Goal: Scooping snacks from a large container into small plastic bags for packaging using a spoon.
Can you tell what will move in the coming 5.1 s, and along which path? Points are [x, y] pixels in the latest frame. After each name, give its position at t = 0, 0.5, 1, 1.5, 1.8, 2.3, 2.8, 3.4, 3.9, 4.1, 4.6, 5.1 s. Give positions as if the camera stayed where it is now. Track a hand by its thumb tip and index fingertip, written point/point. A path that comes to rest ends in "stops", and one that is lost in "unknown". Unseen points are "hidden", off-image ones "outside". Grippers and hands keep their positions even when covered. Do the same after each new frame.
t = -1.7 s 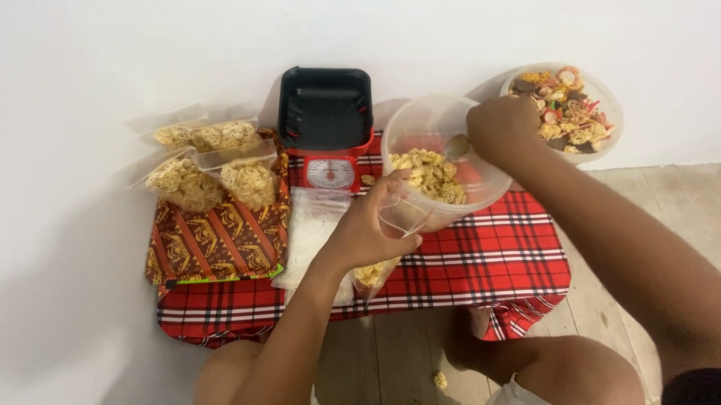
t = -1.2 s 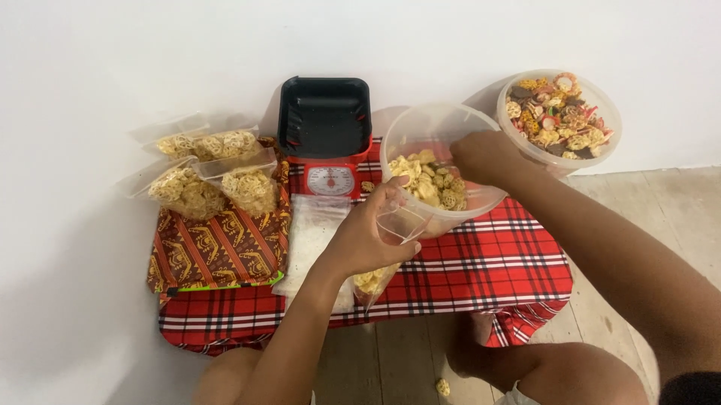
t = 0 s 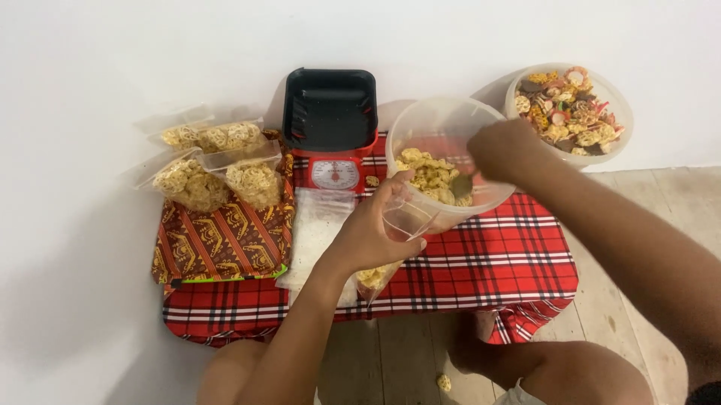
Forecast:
clear zip bag of snacks: [390, 246] [390, 248] [392, 247] [397, 219] [408, 221] [382, 210] [380, 223] [407, 234] [398, 234] [398, 219] [424, 196] [421, 174]
metal spoon: [465, 182] [456, 173] [468, 170] [482, 159] [446, 188] [461, 158] [438, 178] [438, 178] [438, 178] [438, 178] hidden hidden
left hand: [423, 249]/[407, 202] [421, 250]/[412, 190] [425, 258]/[415, 200] [421, 237]/[393, 191] [431, 236]/[397, 180] [427, 227]/[359, 164] [445, 235]/[346, 177] [389, 246]/[392, 236] [382, 252]/[381, 240] [382, 238]/[384, 235] [402, 239]/[392, 223] [405, 231]/[392, 214]
right hand: [498, 163]/[494, 158] [484, 165]/[490, 172] [498, 161]/[508, 173] [520, 147]/[526, 156] [468, 174]/[502, 175] [510, 155]/[514, 158] [403, 277]/[408, 232] [430, 245]/[416, 237] [418, 248]/[412, 243] [407, 236]/[403, 235] [415, 213]/[413, 216] [415, 223]/[411, 217]

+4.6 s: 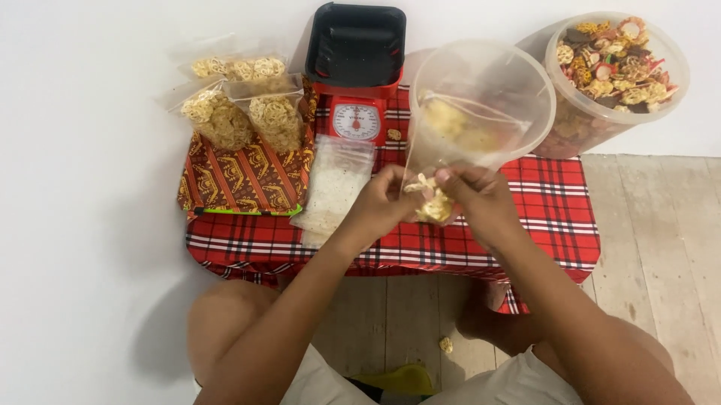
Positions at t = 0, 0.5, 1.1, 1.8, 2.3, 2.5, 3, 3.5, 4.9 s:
clear zip bag of snacks: [453, 155] [452, 129] [431, 125] [448, 132] [431, 149] [434, 165] [462, 154] [497, 136] [496, 161]
left hand: [426, 197]/[417, 182] [429, 184]/[418, 169] [420, 181]/[415, 170] [415, 188]/[414, 173] [412, 170]/[413, 168] [415, 173]/[417, 171] [422, 180]/[421, 171] [409, 177]/[428, 168] [415, 185]/[411, 182]
right hand: [442, 172]/[439, 177] [441, 180]/[438, 175] [425, 212]/[429, 180] [455, 186]/[441, 191] [446, 192]/[435, 185] [449, 194]/[437, 189] [453, 169]/[441, 169] [460, 177]/[454, 172] [461, 182]/[456, 171]

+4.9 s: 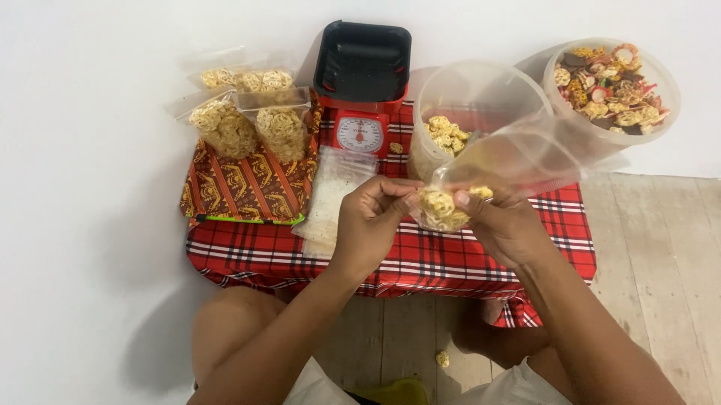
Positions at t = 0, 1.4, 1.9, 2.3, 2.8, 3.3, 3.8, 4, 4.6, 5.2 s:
clear zip bag of snacks: [496, 174] [444, 167] [448, 174] [450, 170] [448, 178] [442, 192] [453, 189] [454, 208] [423, 170] [440, 174]
left hand: [416, 195]/[412, 193] [428, 200]/[427, 198] [426, 210]/[419, 204] [430, 206]/[431, 208] [416, 200]/[416, 203] [425, 208]/[421, 196] [423, 211]/[424, 198] [424, 211]/[422, 207] [417, 198]/[418, 192] [418, 202]/[421, 201]
right hand: [461, 194]/[456, 182] [447, 183]/[451, 197] [448, 195]/[441, 197] [452, 193]/[454, 196] [448, 213]/[442, 221] [462, 201]/[451, 203] [450, 205]/[439, 208] [451, 214]/[445, 207] [439, 204]/[436, 205] [446, 206]/[439, 209]

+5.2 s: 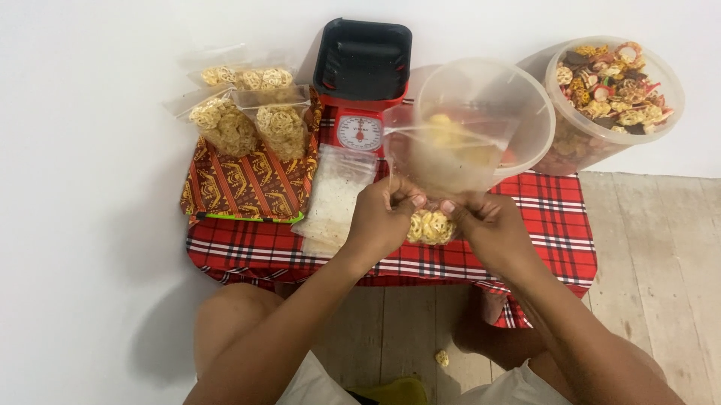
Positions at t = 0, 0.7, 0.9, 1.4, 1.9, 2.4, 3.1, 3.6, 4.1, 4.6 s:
clear zip bag of snacks: [442, 171] [440, 146] [437, 143] [434, 145] [436, 144] [445, 148] [397, 172] [411, 192] [407, 190] [381, 169]
left hand: [420, 199]/[423, 198] [421, 185]/[418, 186] [421, 183]/[415, 186] [431, 194]/[418, 197] [429, 191]/[418, 193] [420, 192]/[420, 189] [411, 170]/[382, 126] [425, 189]/[417, 143] [419, 191]/[414, 148] [413, 176]/[387, 112]
right hand: [448, 203]/[441, 206] [451, 178]/[447, 197] [451, 177]/[451, 195] [440, 178]/[441, 207] [443, 194]/[440, 207] [470, 181]/[465, 194] [406, 214]/[418, 216] [405, 281]/[412, 192] [390, 251]/[406, 202] [497, 139]/[498, 139]

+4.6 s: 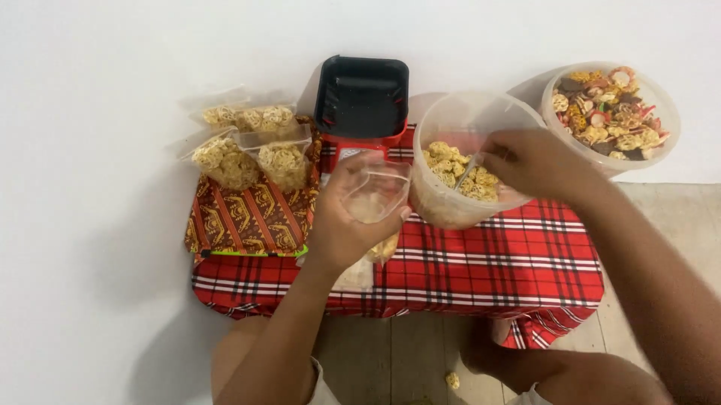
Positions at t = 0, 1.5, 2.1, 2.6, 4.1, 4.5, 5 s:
clear zip bag of snacks: [379, 207] [402, 212] [411, 225] [410, 223] [414, 212] [408, 201] [396, 200]
metal spoon: [469, 170] [456, 161] [462, 169] [468, 176] [490, 165] [498, 150] [462, 188]
left hand: [410, 213]/[381, 153] [429, 226]/[413, 174] [438, 227]/[431, 186] [442, 236]/[432, 185] [432, 229]/[417, 175] [435, 222]/[411, 162] [420, 220]/[398, 161]
right hand: [488, 164]/[489, 164] [485, 158]/[480, 159] [476, 160]/[483, 171] [501, 180]/[496, 173] [529, 156]/[540, 175] [543, 144]/[549, 153] [482, 182]/[502, 185]

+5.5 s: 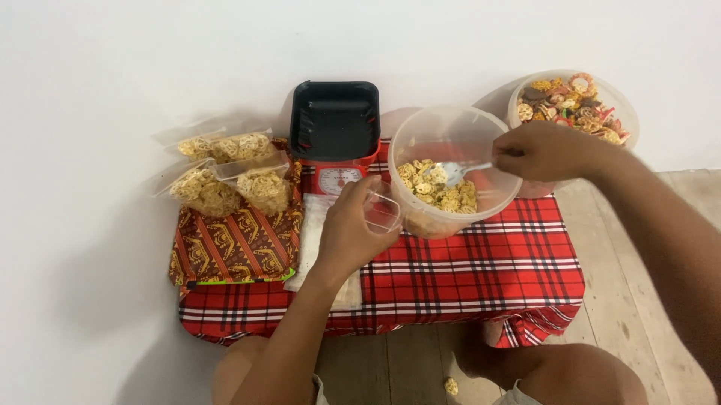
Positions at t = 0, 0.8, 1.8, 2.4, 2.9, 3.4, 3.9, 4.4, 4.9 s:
metal spoon: [469, 170] [460, 164] [451, 192] [449, 200] [454, 192] [449, 198] [460, 172] [452, 153] [446, 199]
right hand: [505, 159]/[510, 175] [497, 150]/[503, 152] [486, 182]/[482, 180] [468, 190]/[469, 191] [482, 178]/[487, 183] [468, 183]/[465, 186] [494, 155]/[497, 171] [513, 145]/[513, 145] [462, 186]/[461, 189]

